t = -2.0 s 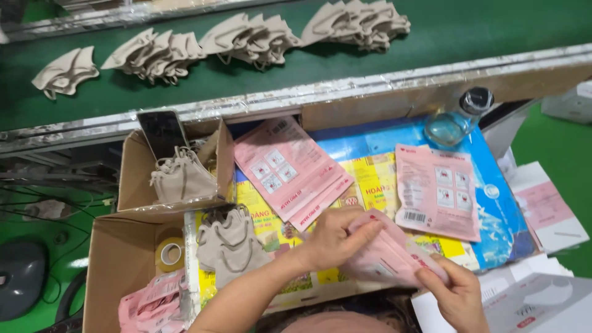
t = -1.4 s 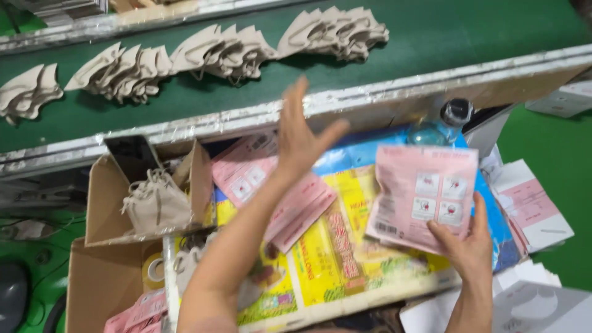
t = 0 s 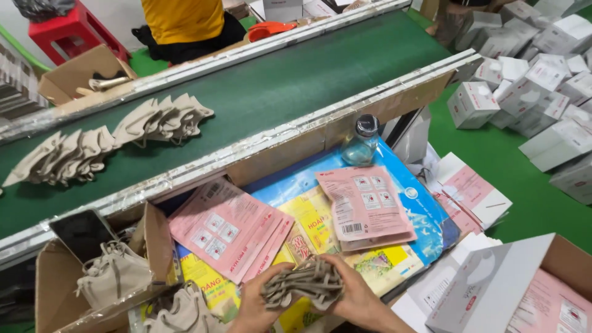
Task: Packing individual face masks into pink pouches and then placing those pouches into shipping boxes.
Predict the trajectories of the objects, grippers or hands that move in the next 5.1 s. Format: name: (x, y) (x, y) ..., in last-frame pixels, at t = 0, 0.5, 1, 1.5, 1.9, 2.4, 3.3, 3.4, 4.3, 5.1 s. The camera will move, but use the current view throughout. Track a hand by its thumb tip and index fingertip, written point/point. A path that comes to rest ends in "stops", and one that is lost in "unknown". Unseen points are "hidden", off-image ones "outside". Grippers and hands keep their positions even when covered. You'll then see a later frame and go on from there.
bundle of beige face masks: (303, 284) (370, 294) (332, 287) (317, 281) (321, 307) (294, 277) (320, 260) (327, 260) (342, 286) hidden
pink mask pouch: (220, 227) (220, 227) (220, 227) (220, 227) (220, 227) (221, 216) (255, 229) (260, 234) (296, 285) outside
left hand: (300, 302)/(291, 265) (250, 307)/(285, 268) (305, 310)/(298, 267) (313, 307)/(305, 266) (305, 331)/(317, 309) (250, 246)/(248, 238) (284, 262)/(279, 259) (289, 265)/(283, 261) (334, 311)/(326, 304) (359, 314)/(352, 299)
right hand: (318, 303)/(319, 259) (342, 311)/(331, 271) (342, 312)/(339, 280) (337, 294)/(337, 256) (328, 306)/(314, 277) (317, 273)/(312, 250) (320, 275)/(306, 265) (325, 271)/(309, 258) (341, 296)/(330, 272) (372, 310)/(366, 301)

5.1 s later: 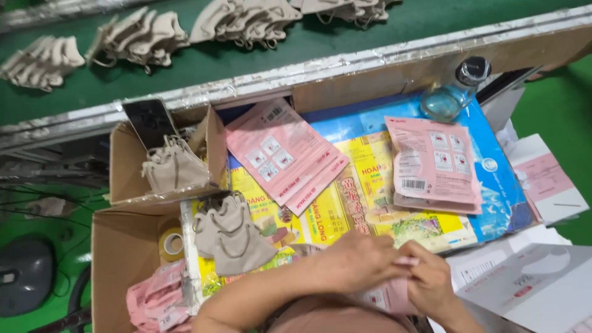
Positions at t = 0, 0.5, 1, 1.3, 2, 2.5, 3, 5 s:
pink mask pouch: (433, 161) (433, 161) (433, 161) (433, 161) (420, 167) (396, 218) outside hidden
pink mask pouch: (384, 289) (404, 284) (402, 263) (401, 254) (416, 183) (383, 235) outside hidden
pink mask pouch: (437, 205) (437, 205) (437, 205) (437, 205) (431, 148) (411, 197) outside hidden
bundle of beige face masks: (347, 8) (347, 8) (347, 8) (347, 8) (347, 8) (347, 8) (347, 8) (377, 5)
left hand: (404, 274)/(397, 259) (408, 277)/(407, 270) (379, 247)/(381, 242) (379, 210)/(381, 209) (410, 161)/(403, 155) (377, 249)/(381, 206) outside (386, 10)/outside
right hand: (408, 273)/(404, 264) (411, 280)/(412, 269) (413, 283)/(420, 281) (429, 274)/(427, 265) (429, 190)/(451, 172) (397, 254)/(425, 230) outside unknown

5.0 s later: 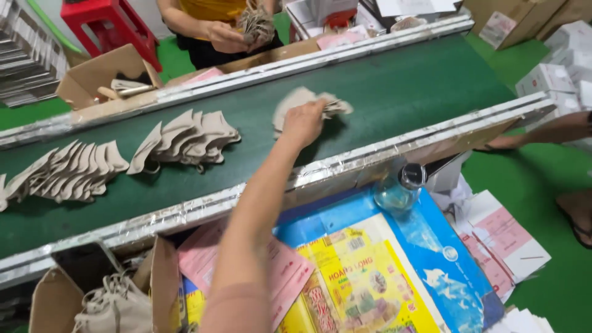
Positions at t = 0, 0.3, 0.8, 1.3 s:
bundle of beige face masks: (311, 109) (370, 305) outside outside
left hand: (319, 114)/(326, 98) (343, 308)/(372, 278) outside/(295, 301) outside

